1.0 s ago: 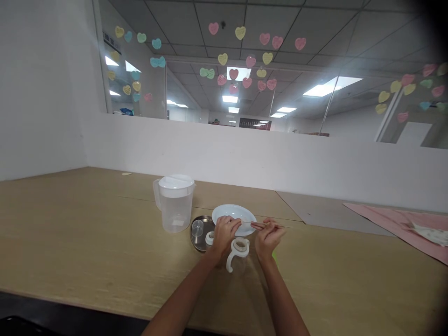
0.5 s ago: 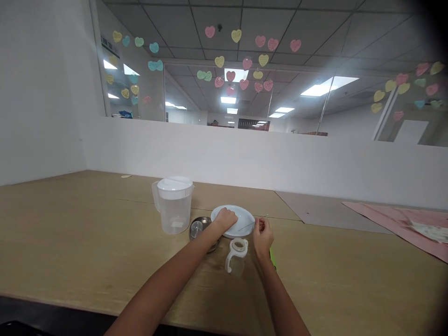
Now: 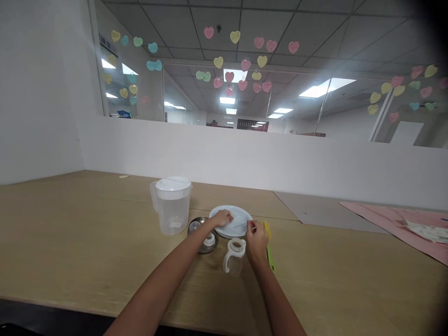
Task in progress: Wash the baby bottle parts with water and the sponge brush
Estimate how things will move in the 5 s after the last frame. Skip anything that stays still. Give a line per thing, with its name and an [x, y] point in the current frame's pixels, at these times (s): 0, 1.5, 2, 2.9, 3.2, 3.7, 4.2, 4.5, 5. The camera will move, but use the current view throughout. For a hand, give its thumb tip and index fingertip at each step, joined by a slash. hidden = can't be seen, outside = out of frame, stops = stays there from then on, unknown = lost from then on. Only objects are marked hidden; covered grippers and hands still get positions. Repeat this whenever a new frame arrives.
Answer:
white collar ring with nipple: [209, 240] [209, 240] [209, 240] [209, 240] [209, 240] [210, 240] [211, 239] [211, 239] [225, 252]
clear weighted bottle straw with disc: [240, 225] [237, 221] [237, 225] [243, 229] [243, 238] [233, 258] stops
right hand: [250, 222]/[248, 223] [235, 241]/[235, 233] [237, 241]/[235, 233] [236, 240]/[236, 229] [237, 243]/[237, 230] [234, 240]/[237, 228] [236, 239]/[235, 230] [236, 240]/[235, 229] [233, 256]/[226, 248]

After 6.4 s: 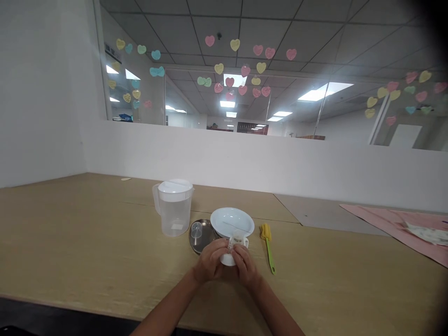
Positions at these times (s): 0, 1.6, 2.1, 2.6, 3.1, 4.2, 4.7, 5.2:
clear baby bottle with white handles: [239, 243] [239, 243] [239, 243] [239, 243] [239, 243] [235, 251] stops
white collar ring with nipple: [228, 259] [229, 258] [236, 308] [239, 296] [242, 284] [241, 236] stops
left hand: [223, 264]/[229, 252] [226, 260]/[230, 254] [229, 305]/[234, 289] unknown
right hand: [235, 262]/[227, 255] [236, 262]/[229, 253] [230, 315]/[233, 288] unknown

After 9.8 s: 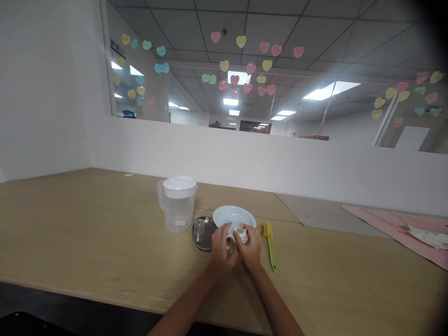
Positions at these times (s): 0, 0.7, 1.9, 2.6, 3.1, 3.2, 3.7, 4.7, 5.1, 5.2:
clear plastic bottle cap: [199, 227] [201, 224] [242, 228] [241, 229] [241, 230] [241, 230] [241, 228] [242, 231] stops
left hand: [234, 244]/[230, 225] [207, 232]/[210, 222] [241, 236]/[242, 222] [239, 238]/[241, 223] [239, 238]/[240, 223] [238, 238]/[240, 223] [221, 228]/[215, 214] [240, 245]/[235, 225] stops
right hand: [237, 232]/[241, 227] [234, 234]/[239, 228] [236, 234]/[245, 223] [238, 236]/[244, 224] [237, 236]/[243, 227] [236, 235]/[243, 228] [250, 231]/[258, 221] [240, 233]/[245, 222] [241, 234]/[247, 222] [240, 237]/[249, 224]

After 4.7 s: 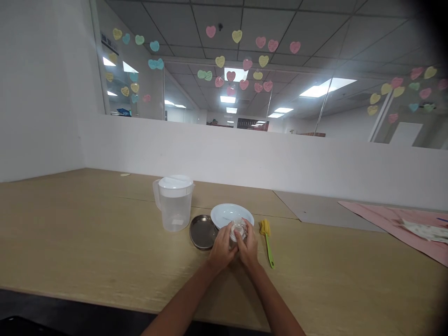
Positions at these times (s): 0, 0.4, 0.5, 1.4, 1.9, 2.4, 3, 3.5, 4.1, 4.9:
right hand: [237, 231]/[242, 220] [238, 233]/[245, 220] [238, 235]/[246, 222] [246, 229]/[247, 216] [244, 229]/[238, 221] [241, 226]/[232, 221] [240, 226]/[232, 232] [230, 234]/[234, 227] [244, 227]/[243, 215] [245, 229]/[242, 220]

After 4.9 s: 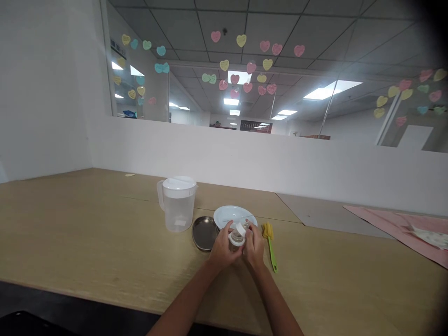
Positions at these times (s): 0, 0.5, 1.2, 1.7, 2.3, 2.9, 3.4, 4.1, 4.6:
white collar ring with nipple: [241, 230] [245, 226] [261, 220] [259, 213] [246, 221] [248, 223] [249, 221] stops
right hand: [248, 231]/[245, 223] [242, 231]/[246, 222] [258, 223]/[263, 218] [254, 214]/[264, 211] [244, 225]/[246, 216] [245, 224]/[248, 219] [246, 222]/[249, 218] [247, 221]/[254, 218] [246, 221]/[249, 224]

